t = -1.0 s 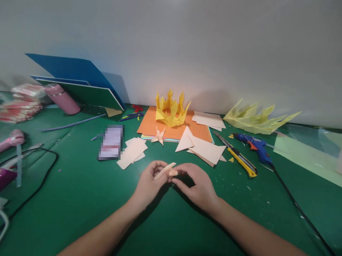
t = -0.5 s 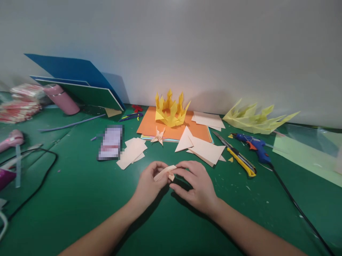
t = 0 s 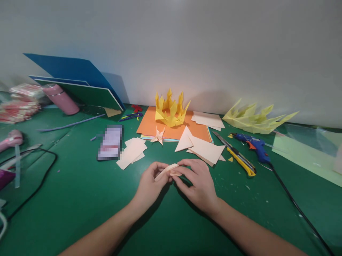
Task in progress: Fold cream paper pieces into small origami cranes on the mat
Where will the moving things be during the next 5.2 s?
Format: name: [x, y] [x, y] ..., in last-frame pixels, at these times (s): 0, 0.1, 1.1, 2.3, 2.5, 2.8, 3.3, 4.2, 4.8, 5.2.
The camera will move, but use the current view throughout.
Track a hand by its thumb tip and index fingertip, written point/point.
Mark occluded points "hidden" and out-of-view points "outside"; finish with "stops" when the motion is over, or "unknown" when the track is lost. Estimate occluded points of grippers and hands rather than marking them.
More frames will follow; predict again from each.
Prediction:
right hand: [176, 173]/[173, 172] [177, 173]/[173, 172] [177, 175]/[172, 172] [178, 174]/[173, 171] [176, 178]/[170, 174] [176, 177]/[170, 174] [175, 176]/[178, 167] [176, 176]/[178, 172] [176, 178]/[176, 175] [177, 177]/[177, 171]

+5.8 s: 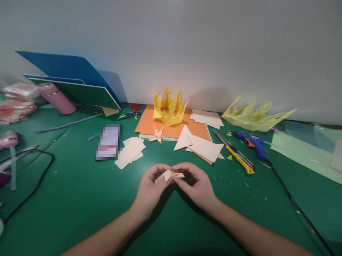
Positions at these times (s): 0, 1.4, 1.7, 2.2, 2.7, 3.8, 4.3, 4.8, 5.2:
cream folded origami piece: [170, 176] [171, 181] [171, 178] [169, 171] [170, 175] [167, 170] stops
left hand: [177, 174]/[170, 172] [180, 180]/[173, 177] [179, 178]/[172, 174] [175, 171]/[167, 169] [178, 178]/[167, 170] [174, 174]/[164, 161] [174, 171]/[165, 162] [173, 171]/[167, 162] [174, 172]/[166, 166]
right hand: [175, 177]/[172, 171] [177, 177]/[180, 179] [177, 173]/[179, 177] [173, 173]/[176, 176] [174, 175]/[180, 178] [176, 176]/[174, 175] stops

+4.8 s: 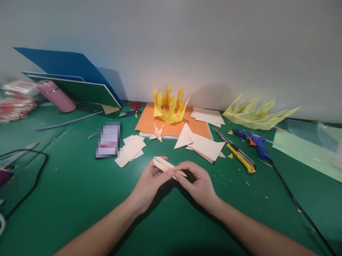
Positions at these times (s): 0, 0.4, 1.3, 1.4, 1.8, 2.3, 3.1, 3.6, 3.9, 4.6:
cream folded origami piece: [167, 167] [166, 168] [166, 169] [166, 169] [166, 168] [167, 168] [174, 170] [174, 172] [176, 171] [178, 172]
left hand: [173, 169]/[167, 160] [174, 170]/[166, 165] [174, 174]/[162, 162] [174, 173]/[162, 162] [174, 171]/[164, 164] [175, 170]/[167, 166] [182, 176]/[174, 170] [180, 176]/[172, 176] [182, 178]/[174, 175] [181, 174]/[180, 180]
right hand: [176, 174]/[174, 174] [174, 175]/[173, 175] [174, 174]/[179, 171] [173, 175]/[181, 171] [174, 174]/[183, 170] [172, 177]/[180, 172] [176, 171]/[175, 161] [176, 172]/[177, 174] [179, 168]/[180, 169] [178, 169]/[176, 165]

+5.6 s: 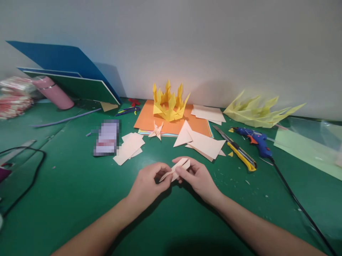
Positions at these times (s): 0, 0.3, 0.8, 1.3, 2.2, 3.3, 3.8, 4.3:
left hand: [171, 174]/[171, 177] [167, 176]/[168, 180] [167, 177]/[167, 183] [167, 179]/[168, 179] [171, 170]/[170, 172] [174, 172]/[172, 172] [174, 170]/[172, 172] [174, 166]/[172, 170]
right hand: [175, 169]/[173, 164] [171, 176]/[170, 163] [171, 177]/[170, 164] [172, 175]/[172, 162] [173, 171]/[174, 160] stops

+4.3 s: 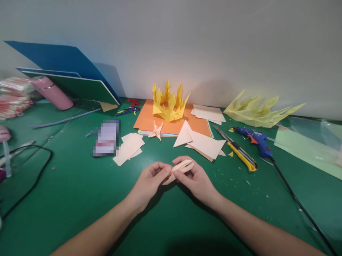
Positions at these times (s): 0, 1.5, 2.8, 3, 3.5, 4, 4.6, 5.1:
cream folded origami piece: [179, 169] [176, 171] [178, 174] [179, 175] [176, 175] [170, 170] stops
left hand: [174, 166]/[172, 171] [176, 168]/[171, 175] [179, 173]/[173, 178] [180, 175]/[175, 177] [174, 175]/[172, 178] [173, 166]/[167, 171] [176, 167]/[173, 170] [175, 169]/[174, 173]
right hand: [175, 172]/[174, 164] [178, 171]/[176, 167] [174, 175]/[174, 174] [175, 174]/[175, 174] [174, 174]/[174, 173] [174, 173]/[177, 168] [179, 174]/[177, 179] [177, 173]/[175, 178]

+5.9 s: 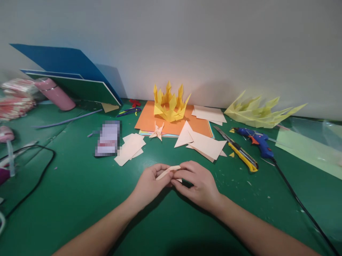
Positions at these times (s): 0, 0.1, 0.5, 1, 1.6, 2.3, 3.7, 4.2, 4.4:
cream folded origami piece: [170, 171] [169, 171] [168, 169] [163, 161] [163, 164] [165, 165] [166, 168] [169, 170] [168, 172]
left hand: [177, 172]/[175, 172] [177, 172]/[175, 172] [174, 168]/[173, 169] [165, 161]/[165, 161] [168, 160]/[166, 162] [172, 162]/[171, 163] [169, 162]/[169, 164] [176, 169]/[174, 169] [175, 169]/[173, 170]
right hand: [173, 179]/[172, 180] [173, 180]/[172, 179] [182, 173]/[175, 170] [172, 182]/[167, 163] [169, 186]/[164, 165] [172, 183]/[167, 166] [174, 181]/[166, 171] [175, 171]/[172, 172] [174, 173]/[172, 174]

